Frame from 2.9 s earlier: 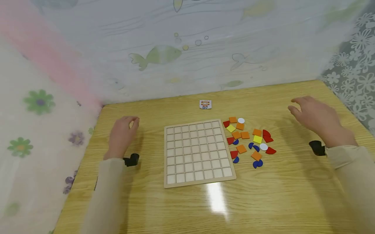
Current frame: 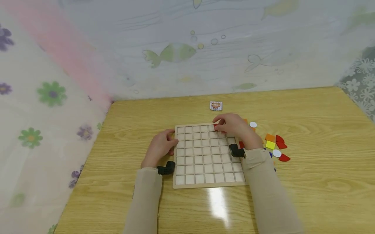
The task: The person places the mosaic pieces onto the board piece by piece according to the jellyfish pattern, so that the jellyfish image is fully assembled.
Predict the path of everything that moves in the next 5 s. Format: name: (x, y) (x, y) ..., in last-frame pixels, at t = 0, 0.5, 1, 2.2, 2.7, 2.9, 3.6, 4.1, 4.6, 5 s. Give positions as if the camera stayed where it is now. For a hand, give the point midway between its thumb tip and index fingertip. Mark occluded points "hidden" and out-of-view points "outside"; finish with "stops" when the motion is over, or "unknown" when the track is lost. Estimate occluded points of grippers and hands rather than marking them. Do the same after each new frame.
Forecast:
red quarter-circle tile: (216, 127) (201, 130) (196, 136) (189, 137) stops
right hand: (212, 125) (200, 129) (194, 133) (187, 135) (189, 132) (194, 131) (218, 123) (238, 120) (242, 121) (238, 124)

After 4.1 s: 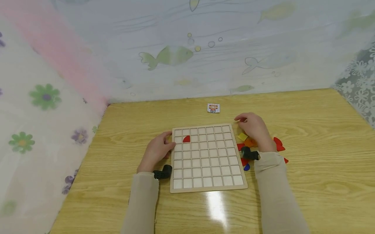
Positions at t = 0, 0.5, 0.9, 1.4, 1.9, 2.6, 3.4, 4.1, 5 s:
orange square tile: hidden (242, 123) (238, 127) (234, 125) (216, 127) (198, 137) (194, 139) stops
right hand: (235, 122) (239, 123) (236, 126) (231, 122) (214, 125) (198, 134) (194, 137) (195, 136) (224, 131)

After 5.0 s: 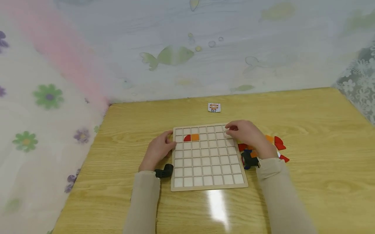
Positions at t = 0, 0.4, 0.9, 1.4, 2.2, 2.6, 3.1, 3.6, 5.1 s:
orange square tile: (248, 139) (248, 139) (248, 139) (248, 139) (248, 139) (248, 139) (247, 135) (249, 132) (217, 135)
right hand: (225, 130) (241, 131) (244, 137) (244, 136) (245, 139) (245, 139) (244, 136) (244, 132) (214, 132)

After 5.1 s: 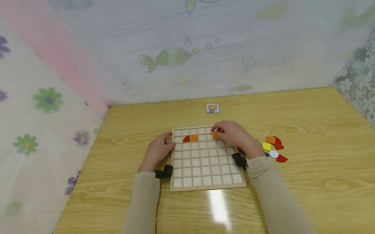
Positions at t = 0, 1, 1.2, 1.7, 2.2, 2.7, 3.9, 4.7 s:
orange square tile: (216, 135) (204, 137) stops
right hand: (212, 132) (202, 133) (201, 134) (200, 134) (200, 136) (201, 134) (228, 134) (248, 137)

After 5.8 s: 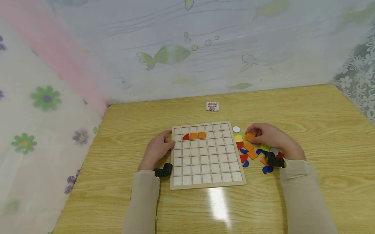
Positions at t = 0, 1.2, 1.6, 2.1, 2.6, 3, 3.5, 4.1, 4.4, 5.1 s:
orange square tile: (250, 137) (226, 134) (219, 134) (213, 133) (209, 134) stops
right hand: (247, 137) (224, 133) (216, 132) (211, 131) (208, 132) (208, 133) (210, 130) (225, 129) (237, 129) (265, 128)

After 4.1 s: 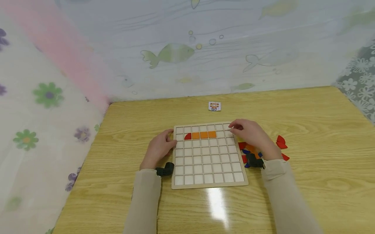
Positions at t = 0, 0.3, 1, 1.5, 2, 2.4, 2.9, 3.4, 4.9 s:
red quarter-circle tile: (281, 139) hidden hidden hidden (275, 134) (274, 132) (270, 129) (261, 127) (229, 130)
right hand: (228, 129) (240, 130) (268, 129) (268, 133) (268, 135) (267, 134) (262, 132) (253, 131) (226, 130)

